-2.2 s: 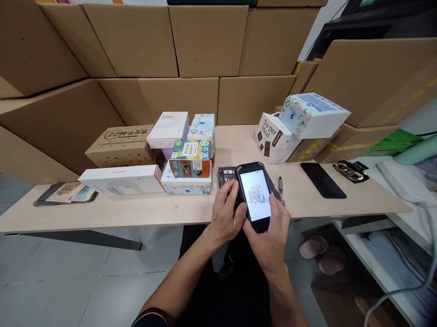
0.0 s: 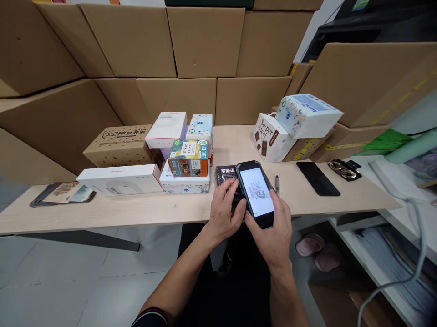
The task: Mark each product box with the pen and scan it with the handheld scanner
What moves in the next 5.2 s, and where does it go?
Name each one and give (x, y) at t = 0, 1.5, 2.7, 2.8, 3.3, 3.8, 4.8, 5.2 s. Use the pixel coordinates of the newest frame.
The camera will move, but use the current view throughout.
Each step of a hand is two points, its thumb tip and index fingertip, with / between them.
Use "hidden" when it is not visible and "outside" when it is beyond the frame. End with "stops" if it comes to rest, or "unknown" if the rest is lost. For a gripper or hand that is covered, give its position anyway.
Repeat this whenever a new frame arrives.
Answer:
black handheld scanner: (256, 193) (255, 193) (255, 193) (256, 193) (256, 193) (256, 193) (309, 195) (307, 187)
dark brown product box: (228, 176) (227, 176) (228, 176) (228, 176) (228, 175) (227, 176) (245, 183) (246, 182)
left hand: (244, 202)/(240, 181) (243, 202)/(240, 181) (243, 202)/(240, 181) (243, 202)/(240, 181) (243, 201)/(240, 181) (241, 202)/(237, 183) (242, 203)/(241, 189) (242, 205)/(243, 192)
right hand: (247, 209)/(270, 189) (245, 209)/(269, 189) (246, 208)/(269, 189) (246, 208)/(269, 189) (246, 208)/(268, 189) (246, 208)/(270, 188) (297, 204)/(327, 192) (294, 195)/(319, 185)

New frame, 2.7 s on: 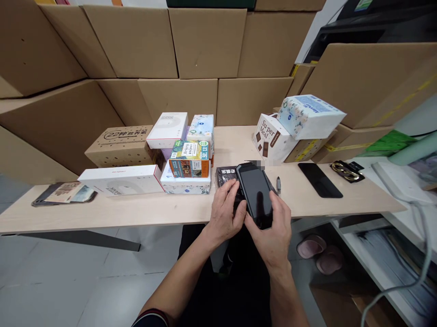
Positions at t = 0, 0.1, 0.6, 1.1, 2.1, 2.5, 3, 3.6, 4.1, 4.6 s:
black handheld scanner: (257, 194) (257, 194) (257, 195) (257, 194) (311, 197) (309, 189) stops
dark brown product box: (229, 177) (229, 177) (229, 176) (228, 177) (246, 184) (247, 183) (242, 182) (243, 181) (251, 182) (235, 147)
left hand: (244, 203)/(241, 182) (244, 203)/(242, 182) (244, 202)/(241, 182) (242, 204)/(238, 184) (243, 205)/(242, 190) (243, 206)/(245, 193) (231, 202)/(239, 190) (231, 199)/(239, 189) (221, 202)/(225, 191) (230, 203)/(236, 194)
right hand: (247, 209)/(270, 191) (247, 209)/(270, 190) (247, 209)/(270, 190) (247, 209)/(272, 189) (298, 206)/(329, 193) (296, 197)/(321, 186) (250, 203)/(252, 184) (250, 201)/(254, 179) (258, 201)/(263, 177) (241, 151)/(250, 136)

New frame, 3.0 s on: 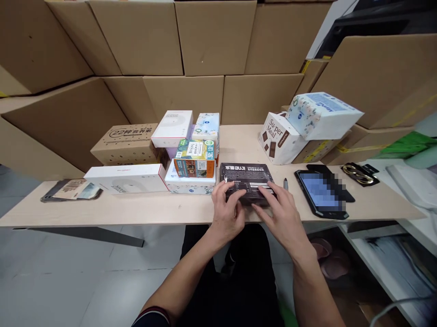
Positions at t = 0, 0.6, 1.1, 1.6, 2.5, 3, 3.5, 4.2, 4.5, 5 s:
dark brown product box: (248, 183) (249, 182) (258, 183) (240, 146) (231, 144) stops
blue and white floral tissue pack: (323, 116) (323, 116) (323, 116) (323, 116) (319, 121) (253, 185) (252, 181) (250, 187) (251, 186) (253, 195)
left hand: (236, 203)/(245, 192) (235, 201)/(245, 190) (226, 203)/(230, 192) (235, 204)/(241, 195) (234, 202)/(242, 196) (228, 197)/(221, 177) unknown
right hand: (256, 205)/(258, 185) (255, 203)/(260, 180) (264, 203)/(271, 179) (247, 150)/(257, 135) (313, 134)/(350, 113) (272, 198)/(273, 175) (266, 185)/(275, 172) (276, 189)/(272, 180) (275, 193)/(275, 180) (284, 194)/(281, 179)

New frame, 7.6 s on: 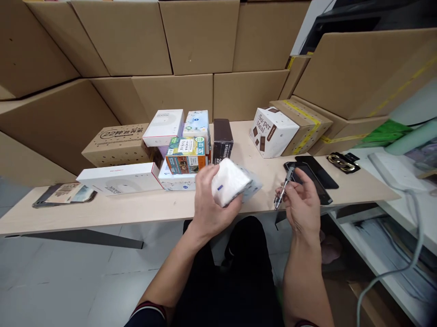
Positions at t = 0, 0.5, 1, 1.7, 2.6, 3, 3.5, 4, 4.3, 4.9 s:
black handheld scanner: (311, 182) (311, 182) (311, 182) (311, 182) (311, 182) (311, 182) (305, 183) (297, 194) (263, 202) (256, 195)
blue and white floral tissue pack: (234, 183) (233, 184) (234, 181) (233, 181) (239, 175) (240, 174) (241, 176) (225, 176) stops
pen: (285, 186) (326, 188) (284, 165) (276, 159) (266, 179) (260, 185) stops
left hand: (239, 195)/(220, 169) (240, 196)/(224, 180) (241, 200)/(206, 171) (242, 200)/(208, 170) (240, 192)/(218, 164) (236, 196)/(215, 173) (231, 206)/(228, 193) (255, 193)/(272, 183) (241, 177)/(265, 171) (240, 177)/(263, 173)
right hand: (285, 184)/(294, 172) (308, 181)/(302, 178) (255, 157)/(253, 166) (252, 158)/(253, 171) (271, 179)/(262, 170) (281, 177)/(293, 162) (294, 189)/(319, 178) (275, 210)/(322, 186) (254, 214)/(295, 188) (255, 213)/(295, 187)

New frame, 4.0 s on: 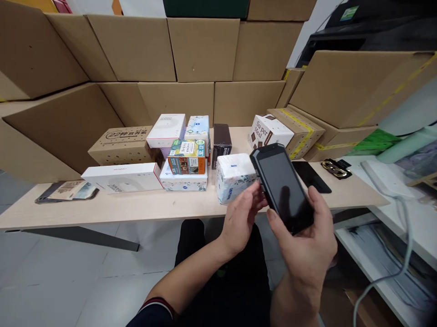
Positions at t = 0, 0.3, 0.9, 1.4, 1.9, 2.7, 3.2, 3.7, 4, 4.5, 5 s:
black handheld scanner: (283, 188) (250, 192) (244, 188) (248, 186) (280, 185) (298, 185) stops
blue and white floral tissue pack: (235, 177) (235, 177) (235, 177) (235, 177) (232, 176) (237, 176) (236, 175) (237, 181) (256, 179) (243, 142) (238, 140)
left hand: (249, 191)/(266, 183) (237, 176)/(259, 172) (237, 176)/(258, 173) (235, 174)/(258, 172) (225, 204)/(222, 188) (238, 196)/(215, 168) (243, 195)/(217, 168) (239, 198)/(224, 173) (247, 207)/(243, 181) (237, 195)/(241, 190) (238, 196)/(242, 193)
right hand: (269, 209)/(310, 186) (249, 212)/(286, 187) stops

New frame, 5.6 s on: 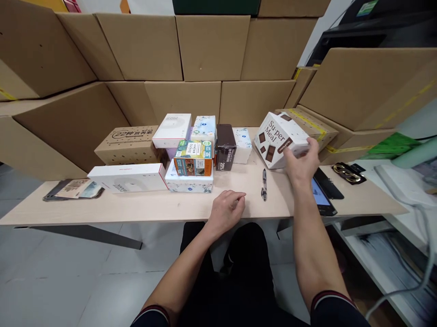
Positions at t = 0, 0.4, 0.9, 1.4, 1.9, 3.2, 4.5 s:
white Super Meal box: (281, 141) (278, 159) (278, 172) (283, 183) (277, 182) (265, 185) (262, 177)
left hand: (242, 198)/(247, 196) (232, 204)/(234, 196) (224, 204)/(221, 191) (222, 197)/(223, 180) (222, 207)/(223, 185) (229, 207)/(222, 184) (228, 203)/(220, 186)
right hand: (286, 150)/(306, 138) (299, 180)/(312, 164) (298, 192)/(305, 171) (292, 192)/(294, 165) (309, 198)/(289, 177) (284, 213)/(285, 197) (278, 204)/(277, 193)

